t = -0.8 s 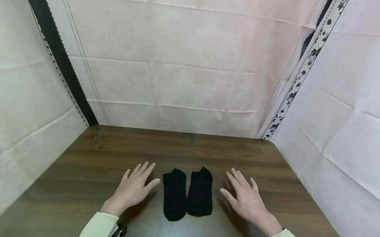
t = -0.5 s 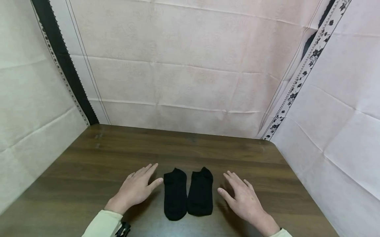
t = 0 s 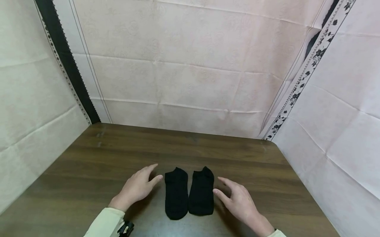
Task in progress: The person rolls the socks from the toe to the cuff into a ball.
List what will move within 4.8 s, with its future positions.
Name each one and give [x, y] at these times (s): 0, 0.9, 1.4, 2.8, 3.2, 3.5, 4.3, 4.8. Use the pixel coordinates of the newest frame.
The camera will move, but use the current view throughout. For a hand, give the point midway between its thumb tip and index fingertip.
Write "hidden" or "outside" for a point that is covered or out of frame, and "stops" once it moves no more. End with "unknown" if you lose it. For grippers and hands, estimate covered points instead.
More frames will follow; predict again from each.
left hand: [158, 170] [163, 170] [165, 170] [169, 176] [168, 179] [167, 179] [167, 174] [169, 169]
right hand: [214, 184] [203, 191] [193, 195] [183, 207] [183, 209] [183, 210] [183, 210] [183, 205]

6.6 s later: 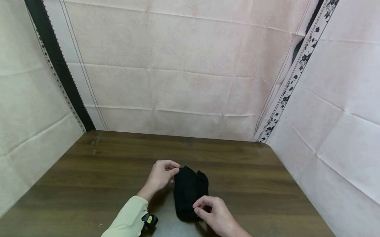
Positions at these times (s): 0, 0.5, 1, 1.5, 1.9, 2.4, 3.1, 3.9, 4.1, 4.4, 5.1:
black ankle sock: [186, 193] [193, 194] [197, 193] stops
black ankle sock: [202, 186] [202, 186] hidden hidden hidden hidden hidden hidden hidden [200, 195] [201, 195]
left hand: [178, 169] [186, 169] [191, 169] [192, 169] [192, 171] [191, 172] [190, 174] [200, 212] [198, 216] [196, 220] [194, 222]
right hand: [193, 208] [201, 210] [206, 208] [206, 208] [205, 209] [203, 210] [204, 208] [200, 217] [199, 218] [197, 219] [196, 223]

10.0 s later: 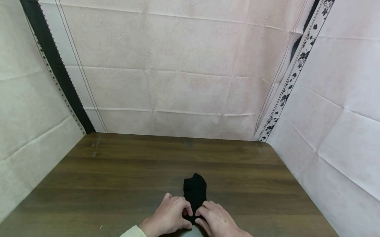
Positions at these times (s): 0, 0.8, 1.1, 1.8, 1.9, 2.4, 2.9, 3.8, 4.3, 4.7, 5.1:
left hand: [191, 223] [191, 218] [190, 217] [190, 215] [191, 215] [192, 216] [190, 217] [190, 215] [190, 214] [188, 215] [187, 216]

